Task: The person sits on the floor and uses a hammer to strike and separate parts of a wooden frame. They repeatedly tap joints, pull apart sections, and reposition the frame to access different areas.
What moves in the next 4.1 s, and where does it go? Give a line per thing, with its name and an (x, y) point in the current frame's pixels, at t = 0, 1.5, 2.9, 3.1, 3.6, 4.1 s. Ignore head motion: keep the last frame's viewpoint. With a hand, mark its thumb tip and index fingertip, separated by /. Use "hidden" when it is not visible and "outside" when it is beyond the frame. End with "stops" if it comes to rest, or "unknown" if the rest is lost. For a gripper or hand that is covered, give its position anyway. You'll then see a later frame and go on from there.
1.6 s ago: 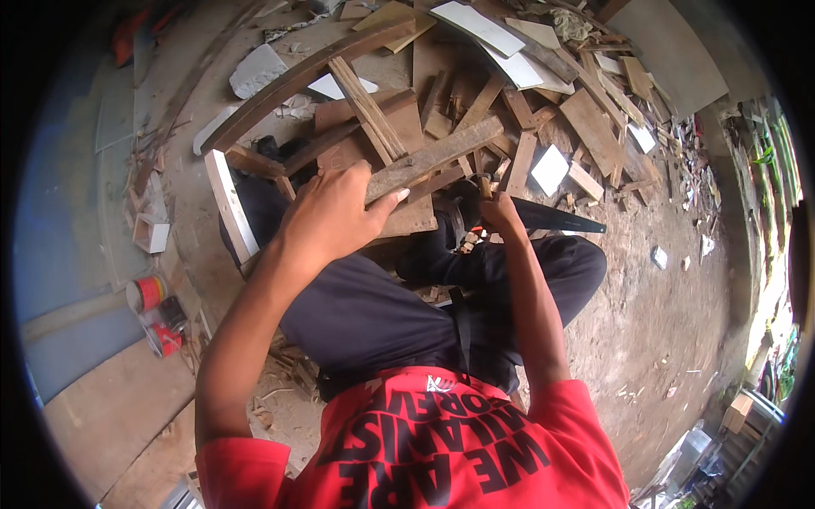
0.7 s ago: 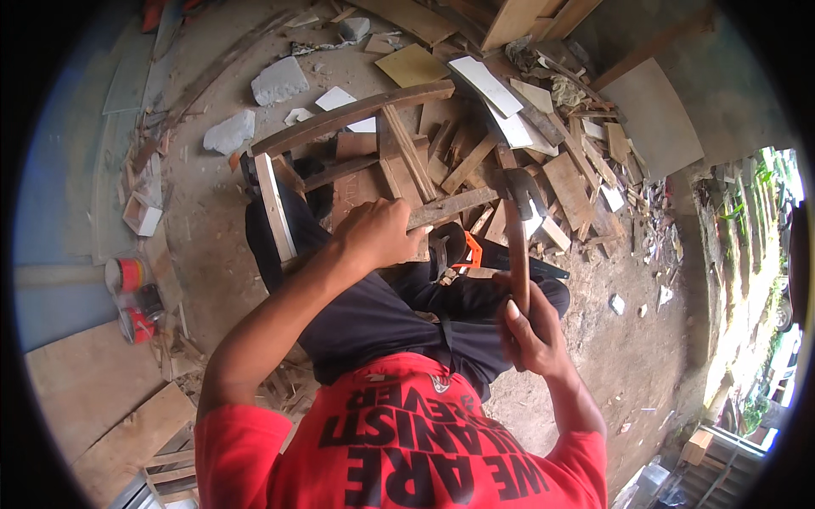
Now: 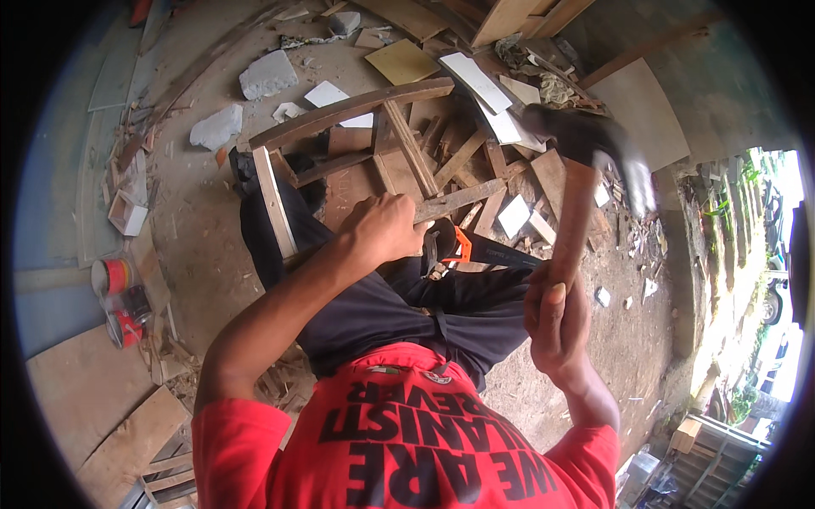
claw hammer with wooden handle: (576, 210) (565, 248) (486, 249) (597, 247) (504, 217) (529, 253)
right hand: (534, 287)/(531, 283) (510, 295)/(508, 297) (499, 287)/(499, 297) (502, 288)/(504, 286) (491, 282)/(495, 290) (494, 272)/(491, 284)

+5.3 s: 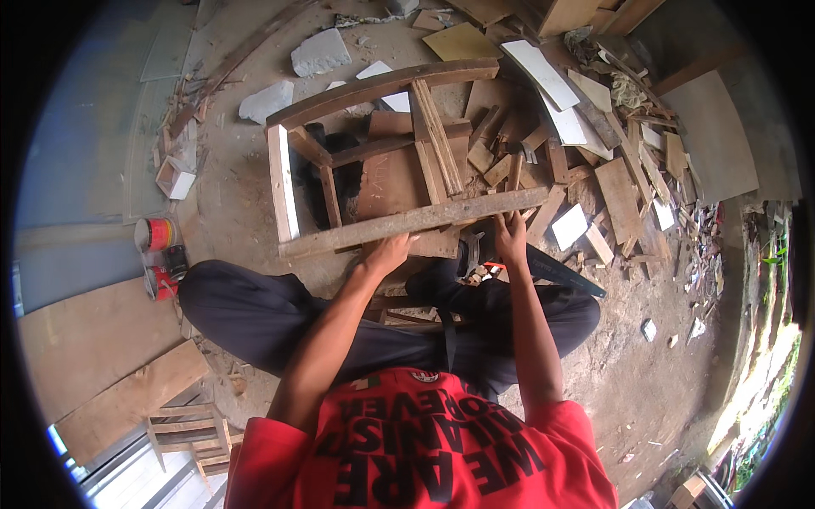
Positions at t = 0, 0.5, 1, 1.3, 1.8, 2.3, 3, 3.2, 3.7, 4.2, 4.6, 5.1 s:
wooden chair frame: (388, 159) (384, 142) (378, 156) (372, 161) (365, 152) (365, 151) (368, 151) (378, 156) (374, 160) (372, 156) (368, 153) (367, 113)
claw hammer with wooden handle: (514, 181) (525, 187) (526, 239) (540, 148) (474, 98) (474, 104) (509, 119) (502, 218) (448, 221) (450, 236) stops
left hand: (415, 237)/(410, 219) (392, 238)/(367, 206) (328, 224)/(310, 182) (406, 132)/(378, 99) (435, 128)/(404, 120) (438, 131)/(408, 123) (443, 132)/(403, 123) (413, 137)/(387, 123) (351, 258)/(375, 168) (350, 255)/(369, 172) (364, 244)/(302, 188) (375, 176)/(360, 131)
right hand: (497, 211)/(497, 207) (499, 210)/(495, 228) (498, 269)/(489, 283) (521, 209)/(525, 207) (484, 150)/(499, 154) (479, 148)/(492, 153) (504, 165)/(516, 175) (484, 244)/(493, 251) (452, 243)/(468, 228) (447, 131)/(478, 107) (452, 127)/(476, 108) (481, 119)/(495, 108)

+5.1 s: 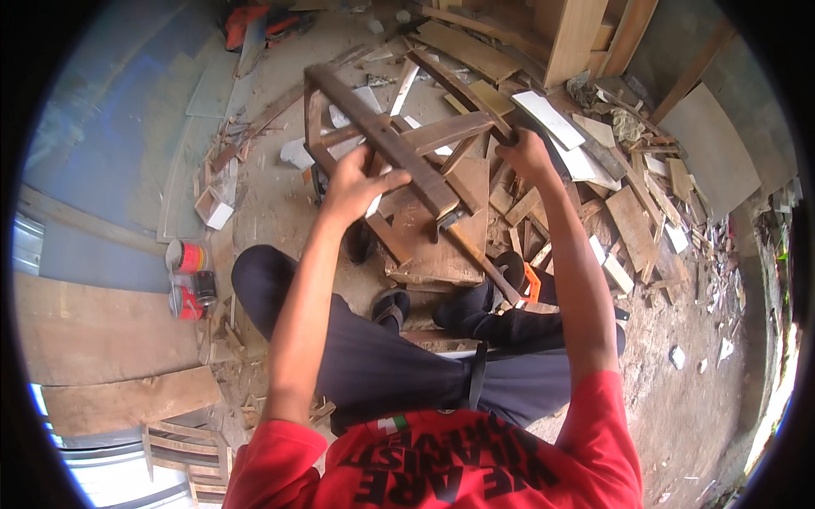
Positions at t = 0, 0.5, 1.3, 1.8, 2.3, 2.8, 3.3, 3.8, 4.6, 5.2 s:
wooden chair frame: (401, 140) (402, 141) (424, 148) (421, 141) (443, 135) (445, 134) (441, 134) (434, 132) (426, 133) (424, 144)
left hand: (410, 178)/(397, 148) (448, 126)/(433, 118) (493, 158)/(483, 137) (460, 149)/(466, 125) (439, 162)/(440, 137) (444, 171)/(440, 147) (437, 168)/(446, 144) (437, 164)/(443, 144) (443, 164)/(451, 143) (443, 188)/(442, 180)
right hand: (496, 150)/(507, 142) (454, 193)/(461, 204) (481, 200)/(481, 179) (466, 171)/(480, 142) (455, 183)/(466, 155) (459, 184)/(463, 154) (459, 184)/(462, 154) (458, 185)/(463, 155) (468, 132)/(471, 148) (482, 142)/(485, 158)

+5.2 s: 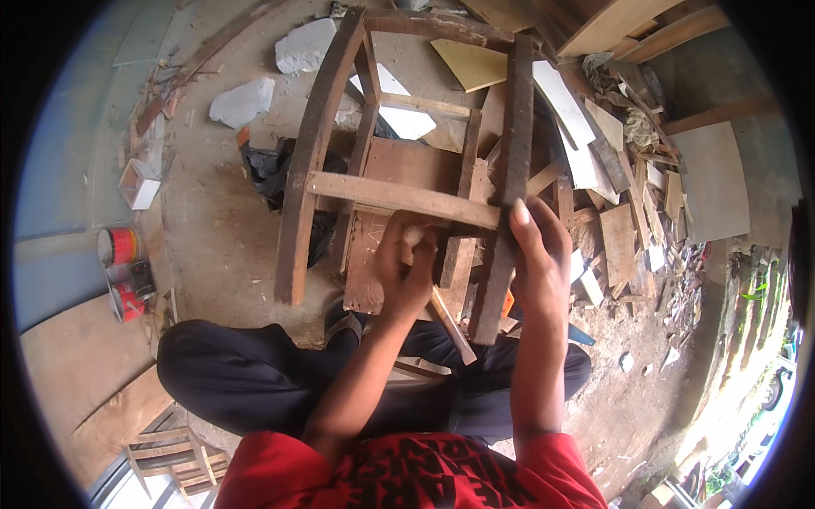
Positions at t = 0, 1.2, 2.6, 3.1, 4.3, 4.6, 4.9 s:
wooden chair frame: (414, 165) (402, 187) (411, 186) (414, 148) (414, 153) (403, 161) (411, 161)
claw hammer with wooden handle: (441, 312) (441, 312) (441, 312) (441, 312) (423, 330) (525, 302) (530, 286)
left hand: (433, 236)/(433, 224) (519, 270)/(528, 228) (474, 223)/(490, 199) (508, 148)/(485, 139) (498, 105)/(461, 84) (501, 105)/(467, 86) (511, 111)/(465, 89)
right hand: (516, 205)/(505, 209) (514, 239)/(517, 250) (492, 274)/(515, 257) (492, 234)/(501, 219) (437, 342)/(442, 327) (522, 312)/(530, 306) (522, 289)/(533, 287)

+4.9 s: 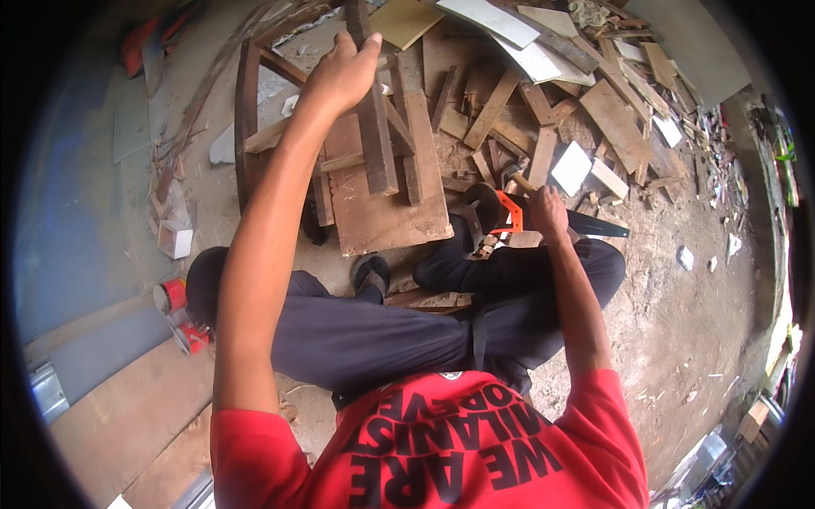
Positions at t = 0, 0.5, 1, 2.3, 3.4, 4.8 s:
wooden chair frame: (329, 115) (326, 108) (319, 118) (360, 108) (373, 100) (316, 113)
black plastic bag: (313, 223) (313, 223) (313, 223) (310, 169) (314, 174) (251, 230)
left hand: (371, 39)/(347, 46) (366, 31)/(353, 50) (345, 30)/(359, 47) (330, 188)/(321, 186) (331, 192)/(324, 191) (171, 129)/(181, 110)
right hand: (528, 199)/(540, 194) (472, 121)/(477, 123) (354, 80)/(384, 66) (419, 69)/(435, 62) (448, 55)/(455, 65) (374, 77)/(397, 70)

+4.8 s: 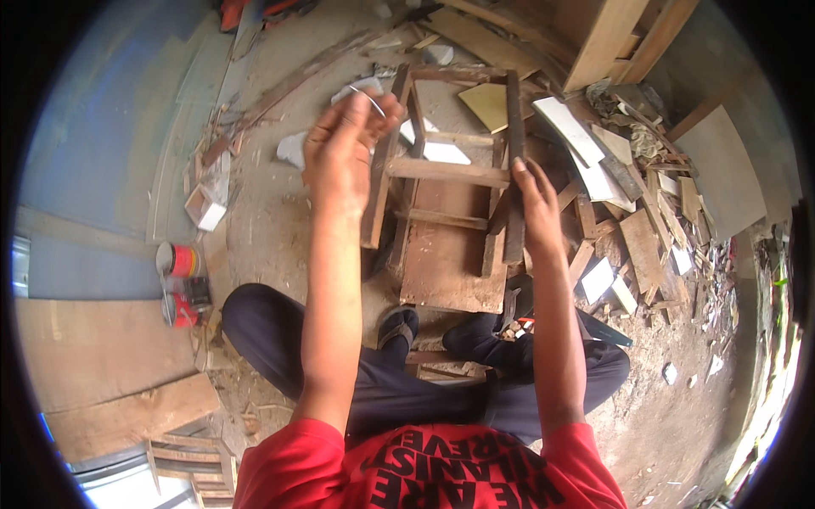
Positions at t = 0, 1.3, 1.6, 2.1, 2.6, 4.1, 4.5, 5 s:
wooden chair frame: (448, 165) (467, 170) (469, 168) (468, 169) (470, 171) (459, 168) (467, 169) (452, 170)
black plastic bag: (381, 242) (370, 211) (375, 213) (375, 215) (374, 217) (364, 217) stops
left hand: (351, 103)/(364, 93) (415, 232)/(412, 227) (418, 234)/(415, 229) (414, 239)/(416, 237) (409, 250)/(406, 246) (398, 252)/(395, 241) (378, 236)/(374, 237) (349, 229)/(353, 233)
right hand: (519, 164)/(521, 162) (548, 162)/(544, 184) (552, 165)/(547, 183) (548, 164)/(547, 183) (548, 164)/(552, 188) (531, 163)/(538, 162) (541, 164)/(543, 162) (523, 160)/(530, 157)

